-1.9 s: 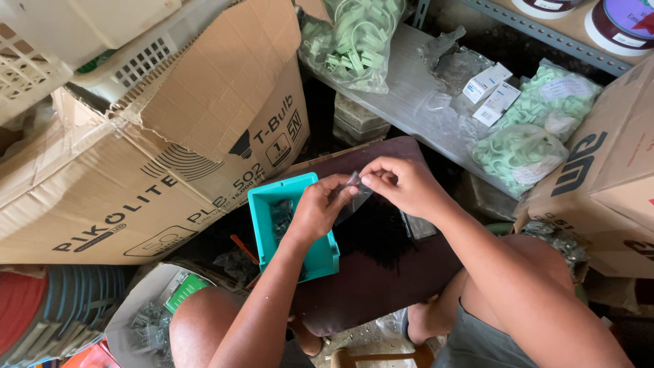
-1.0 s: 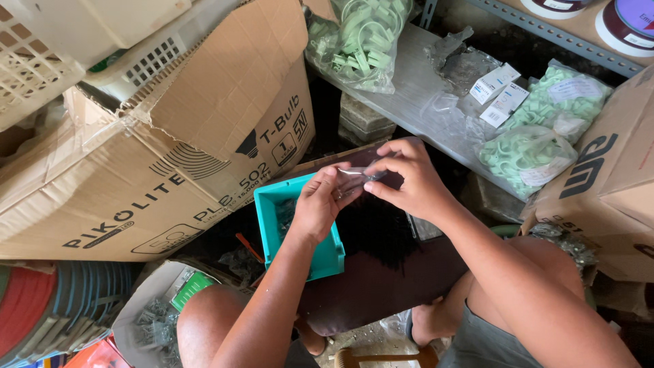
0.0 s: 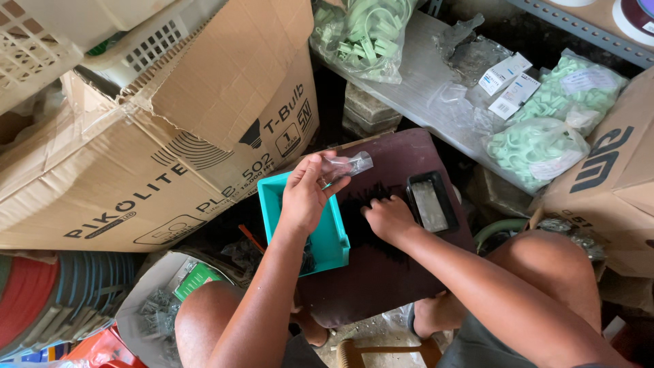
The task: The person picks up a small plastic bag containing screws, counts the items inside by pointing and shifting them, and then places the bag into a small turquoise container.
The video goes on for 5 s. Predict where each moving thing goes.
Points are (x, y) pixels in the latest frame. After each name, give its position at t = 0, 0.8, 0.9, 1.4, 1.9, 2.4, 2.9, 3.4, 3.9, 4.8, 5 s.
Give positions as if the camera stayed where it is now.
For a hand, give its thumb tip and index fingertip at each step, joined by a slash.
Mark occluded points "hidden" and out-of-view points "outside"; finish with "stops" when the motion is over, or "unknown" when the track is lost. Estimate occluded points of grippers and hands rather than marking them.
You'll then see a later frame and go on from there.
small clear plastic bag: (347, 166) (345, 165) (345, 166) (347, 166) (354, 171) (354, 174) (353, 168) (359, 173) (356, 169) (349, 165) (348, 163)
small black screw: hidden (369, 194) (365, 189) (381, 142) (370, 163) hidden hidden hidden hidden hidden hidden
left hand: (316, 157)/(333, 151) (314, 156)/(330, 151) (314, 157)/(330, 151) (320, 159)/(333, 153) (331, 163)/(342, 156) (334, 163)/(345, 159) (327, 162)/(340, 160) (330, 162)/(344, 157) (327, 160)/(340, 156) (320, 158)/(334, 153) (319, 157)/(332, 152)
right hand: (371, 216)/(367, 213) (371, 198)/(368, 194) (367, 188)/(365, 185) (389, 147)/(386, 143) (379, 168)/(376, 162) (365, 190)/(357, 173) (366, 190)/(357, 161) (364, 197)/(360, 175) (368, 189)/(363, 173) (366, 220)/(367, 220) (370, 214)/(371, 214)

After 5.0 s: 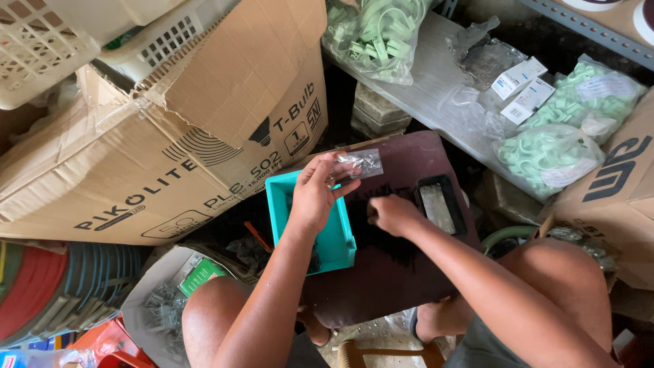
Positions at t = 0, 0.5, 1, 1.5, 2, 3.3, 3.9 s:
left hand: (329, 157)/(342, 153) (323, 156)/(335, 151) (336, 159)/(350, 155) (335, 160)/(350, 156) (339, 161)/(354, 158) (339, 161)/(355, 155) (322, 155)/(338, 150)
right hand: (377, 216)/(378, 216) (390, 157)/(390, 149) (373, 174)/(368, 163) (374, 185)/(369, 168) (372, 193)/(369, 172) (371, 192)/(366, 177) (380, 178)/(378, 176)

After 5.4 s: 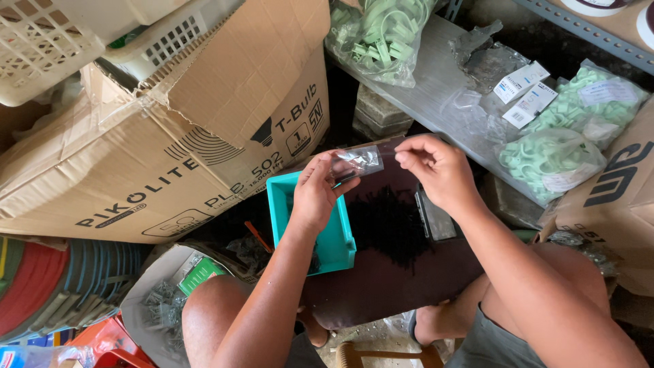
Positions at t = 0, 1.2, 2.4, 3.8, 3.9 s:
left hand: (326, 157)/(339, 151) (339, 162)/(352, 159) (323, 157)/(336, 153) (328, 164)/(341, 159) (329, 164)/(342, 158)
right hand: (399, 153)/(398, 147) (382, 183)/(379, 169) (369, 221)/(366, 218) (392, 163)/(393, 151) (392, 163)/(393, 152)

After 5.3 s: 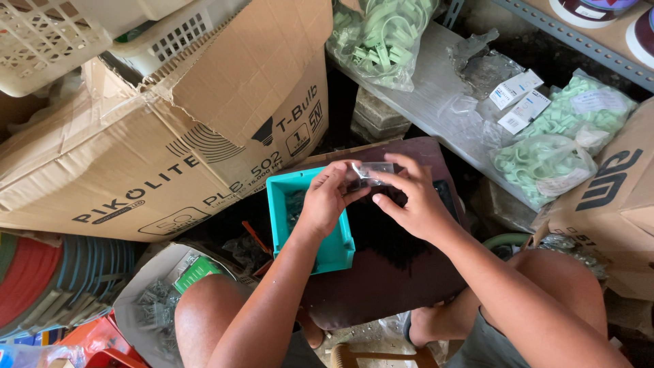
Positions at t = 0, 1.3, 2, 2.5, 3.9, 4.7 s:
small clear plastic bag: (371, 175) (363, 165) (361, 165) (366, 167) (369, 172) (359, 167)
left hand: (343, 166)/(356, 161) (335, 160)/(347, 155) (332, 160)/(344, 156) (336, 163)/(350, 158) (342, 164)/(354, 160) (329, 159)/(343, 153)
right hand: (376, 199)/(372, 176) (369, 226)/(365, 224) (382, 191)/(379, 183) (398, 161)/(399, 151) (387, 181)/(388, 175) (370, 219)/(366, 219)

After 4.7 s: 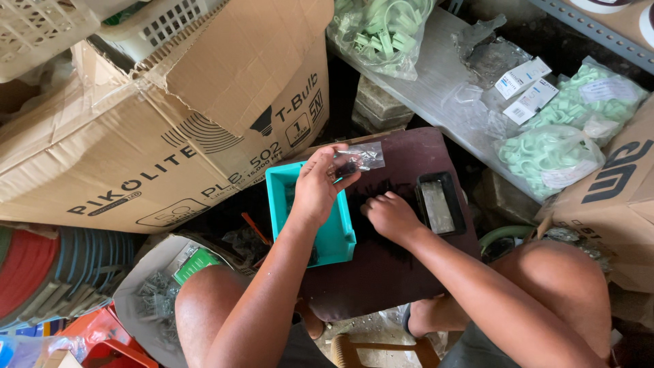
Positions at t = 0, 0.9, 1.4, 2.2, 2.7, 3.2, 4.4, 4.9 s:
left hand: (330, 150)/(344, 145) (328, 150)/(342, 145) (331, 150)/(344, 146) (337, 155)/(350, 149) (341, 157)/(354, 152) (333, 153)/(347, 148) (324, 151)/(337, 146) (324, 151)/(337, 146)
right hand: (371, 212)/(367, 212) (398, 170)/(400, 169) (396, 154)/(395, 149) (388, 163)/(383, 153) (368, 192)/(358, 166) (394, 160)/(389, 152) (369, 217)/(371, 214) (372, 220)/(375, 210)

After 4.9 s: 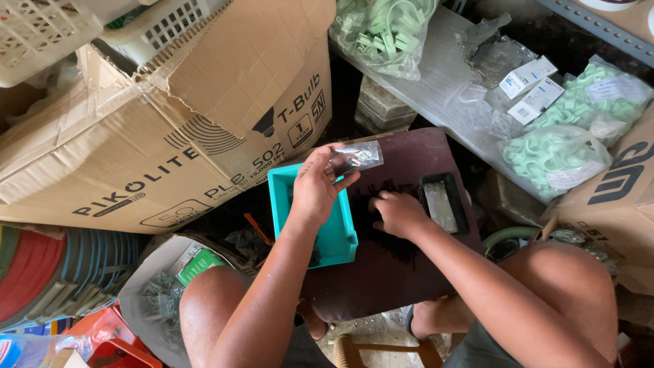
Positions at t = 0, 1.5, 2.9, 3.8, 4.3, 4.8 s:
small clear plastic bag: (358, 157) (360, 157) (368, 168) (359, 158) stops
left hand: (325, 151)/(339, 146) (326, 152)/(340, 145) (341, 157)/(354, 152) (329, 151)/(341, 147) stops
right hand: (374, 221)/(377, 211) (402, 147)/(401, 141) (376, 183)/(373, 168) (372, 209)/(367, 208) (374, 185)/(376, 181) (398, 157)/(388, 146)

